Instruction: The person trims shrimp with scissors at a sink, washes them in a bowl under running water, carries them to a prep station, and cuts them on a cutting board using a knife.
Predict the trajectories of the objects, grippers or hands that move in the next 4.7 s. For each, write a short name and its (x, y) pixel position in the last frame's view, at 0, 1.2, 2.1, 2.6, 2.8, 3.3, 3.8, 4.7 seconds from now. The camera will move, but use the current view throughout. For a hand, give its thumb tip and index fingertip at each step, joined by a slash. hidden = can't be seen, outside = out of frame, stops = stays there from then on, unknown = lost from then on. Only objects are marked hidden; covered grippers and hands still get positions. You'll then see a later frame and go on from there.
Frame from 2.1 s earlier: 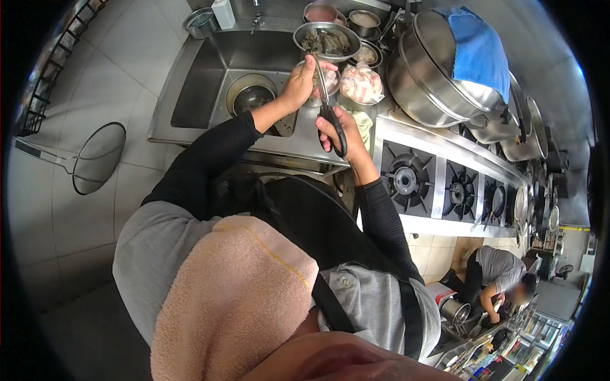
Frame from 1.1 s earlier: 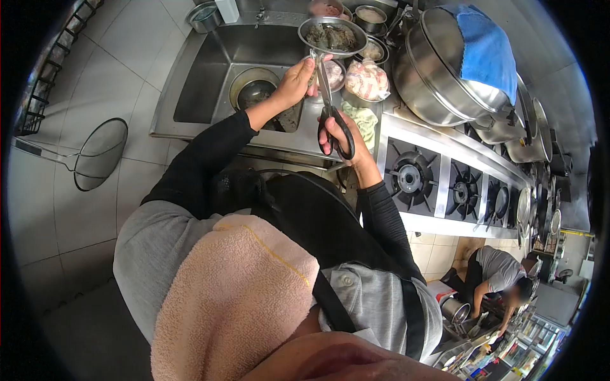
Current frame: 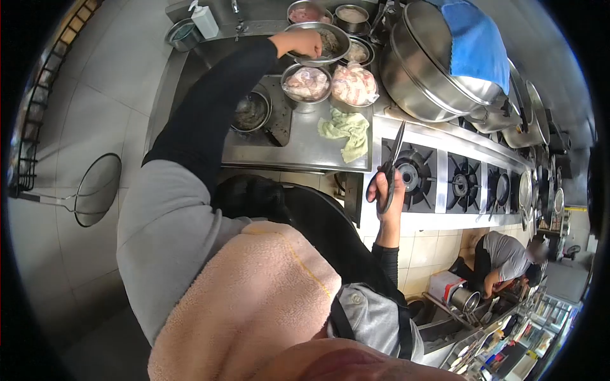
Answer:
black-handled kitchen scissors: (392, 166) (330, 82) (304, 119) (307, 121) (310, 121) (310, 121) (308, 123) (310, 127)
raw grey shrimp: hidden (313, 92) (285, 77) (291, 84) (293, 87) stops
left hand: (313, 56)/(316, 54) (312, 115)/(312, 90) (276, 51)/(287, 63) (284, 58)/(295, 68) (286, 61)/(300, 72) (281, 57)/(297, 69) (279, 64)/(297, 81) (286, 78)/(311, 87)
right hand: (380, 173)/(378, 169) (318, 89)/(332, 83) (312, 121)/(308, 136) (304, 134)/(309, 133) (302, 137)/(311, 133) (303, 135)/(311, 133) (301, 137)/(310, 137) (302, 141)/(310, 142)

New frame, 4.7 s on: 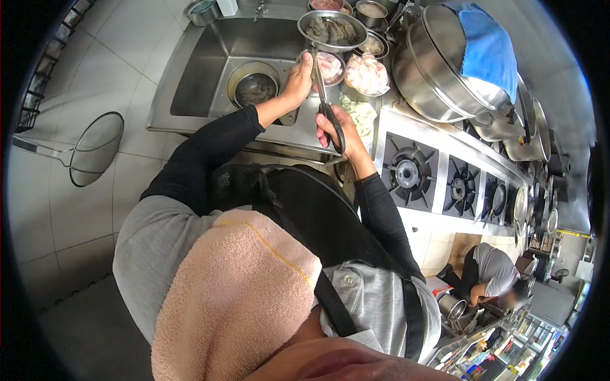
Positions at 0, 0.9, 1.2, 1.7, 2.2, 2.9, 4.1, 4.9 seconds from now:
black-handled kitchen scissors: (323, 103) (320, 98) (318, 96) (366, 109) (381, 157) (387, 146) (350, 100) (312, 96)
raw grey shrimp: (313, 67) (309, 67) (307, 66) (263, 72) hidden hidden hidden hidden
raw grey shrimp: hidden hidden hidden hidden hidden hidden (310, 11) (297, 64)
left hand: (305, 54)/(327, 67) (306, 57)/(321, 54) (303, 56)/(318, 60) (280, 51)/(277, 40) (342, 38)/(345, 34) (343, 36)/(346, 37) outside/(313, 2) (293, 33)/(298, 45)
right hand: (315, 115)/(321, 119) (312, 107)/(314, 113) (316, 102)/(313, 112) (356, 117)/(356, 124) (368, 162)/(371, 165) (375, 151)/(379, 154) (346, 112)/(345, 113) (310, 108)/(312, 110)

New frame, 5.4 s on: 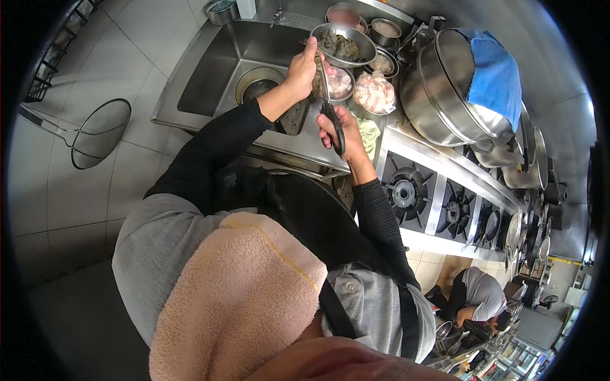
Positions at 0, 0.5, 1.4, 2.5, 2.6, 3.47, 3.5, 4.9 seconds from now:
black-handled kitchen scissors: (327, 105) (326, 116) (326, 114) (332, 113) (334, 109) (383, 171) (383, 173) (325, 105)
left hand: (309, 38)/(322, 59) (306, 49)/(321, 74) (312, 58)/(337, 77) (318, 69)/(334, 76) (322, 77)/(336, 82) (338, 53)/(347, 57) (339, 54)/(349, 57) (309, 37)/(328, 46)
right hand: (318, 117)/(325, 118) (316, 128)/(323, 130) (319, 126)/(322, 132) (335, 117)/(321, 127) (334, 114)/(323, 124) (374, 174)/(370, 177) (375, 176)/(371, 179) (329, 112)/(317, 121)

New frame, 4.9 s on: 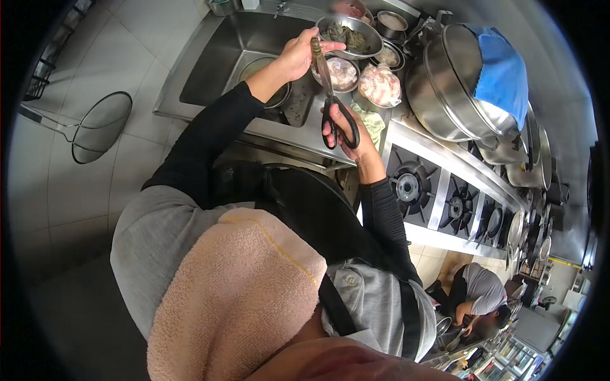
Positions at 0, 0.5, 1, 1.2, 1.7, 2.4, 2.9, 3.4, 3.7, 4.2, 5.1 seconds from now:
black-handled kitchen scissors: (331, 97) (337, 100) (338, 99) (340, 101) (340, 101) (338, 103) (335, 103) (339, 102) (337, 104) (357, 105) (398, 161)
raw grey shrimp: (317, 53) (326, 53) (327, 53) (328, 53) (331, 60) (329, 64) (329, 71) (332, 69) (329, 68) (302, 57) hidden
left hand: (315, 27)/(334, 37) (327, 28)/(347, 40) (329, 26)/(338, 43) (328, 28)/(344, 43) (331, 32)/(342, 54) (322, 30)/(337, 53) (323, 40)/(336, 66) (329, 48)/(352, 64) (327, 48)/(349, 57) (302, 39)/(320, 51) (363, 32)/(368, 21)
right hand: (334, 104)/(322, 113) (338, 108)/(330, 115) (339, 109)/(334, 116) (337, 111)/(335, 116) (330, 112)/(334, 113) (326, 116)/(334, 117) (325, 115)/(331, 118) (331, 112)/(333, 117) (328, 115)/(331, 120) (346, 115)/(348, 117) (386, 165)/(387, 168)

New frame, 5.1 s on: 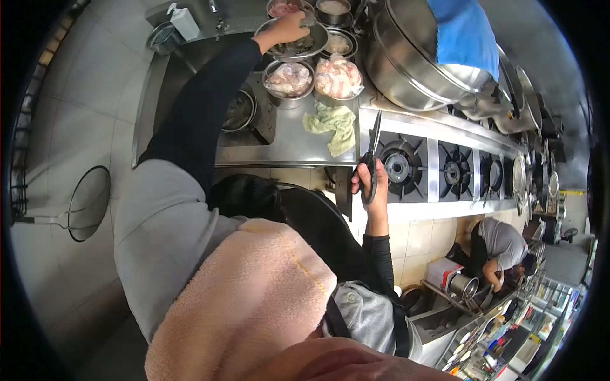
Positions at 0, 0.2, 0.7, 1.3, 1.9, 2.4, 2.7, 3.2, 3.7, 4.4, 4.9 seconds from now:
black-handled kitchen scissors: (371, 156) (342, 131) (270, 111) (283, 114) (286, 116) (289, 115) (292, 112) (291, 112) (286, 119) stops
raw grey shrimp: (305, 31) (270, 37) (247, 68) (260, 70) (263, 70) (268, 73) (273, 77) (274, 80) (267, 87) stops
left hand: (303, 28)/(305, 16) (273, 12)/(280, 22) (227, 44)/(256, 54) (253, 37)/(264, 59) (254, 42)/(261, 56) (258, 43)/(266, 56) (259, 45)/(277, 61) (253, 51)/(276, 68) (247, 60)/(272, 75) (251, 62)/(277, 77) (258, 69)/(288, 76)
right hand: (359, 164)/(362, 166) (333, 144)/(336, 146) (272, 117)/(272, 127) (286, 121)/(285, 130) (288, 128)/(291, 133) (285, 130)/(291, 130) (285, 129)/(292, 126) (284, 129)/(291, 128) (281, 133)/(286, 135) stops

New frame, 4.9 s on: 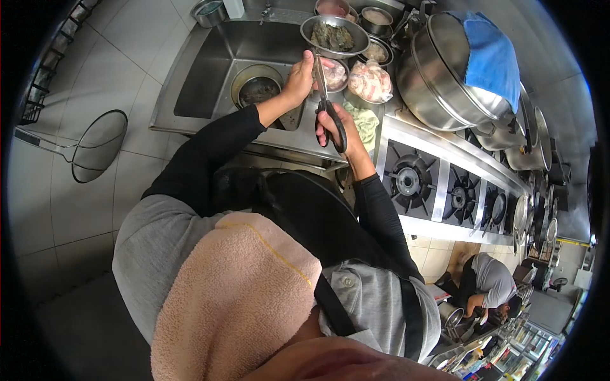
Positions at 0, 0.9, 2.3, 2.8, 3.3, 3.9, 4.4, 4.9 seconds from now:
black-handled kitchen scissors: (324, 101) (321, 99) (383, 152) (314, 92) (316, 96) (326, 93) (325, 100) (326, 104)
raw grey shrimp: hidden hidden (340, 17) (289, 50) (300, 56) (316, 63) (313, 71) (314, 74)
left hand: (308, 50)/(332, 65) (309, 55)/(329, 57) (341, 20)/(344, 17) (284, 22)/(302, 35) (297, 28)/(307, 39) (308, 30)/(320, 48) (304, 42)/(319, 60) (303, 41)/(318, 60)
right hand: (317, 112)/(322, 117) (313, 110)/(315, 115) (373, 154)/(374, 160) (316, 99)/(310, 108) (313, 108)/(315, 112) (317, 107)/(324, 108) (316, 114)/(321, 116) (318, 118)/(324, 119)

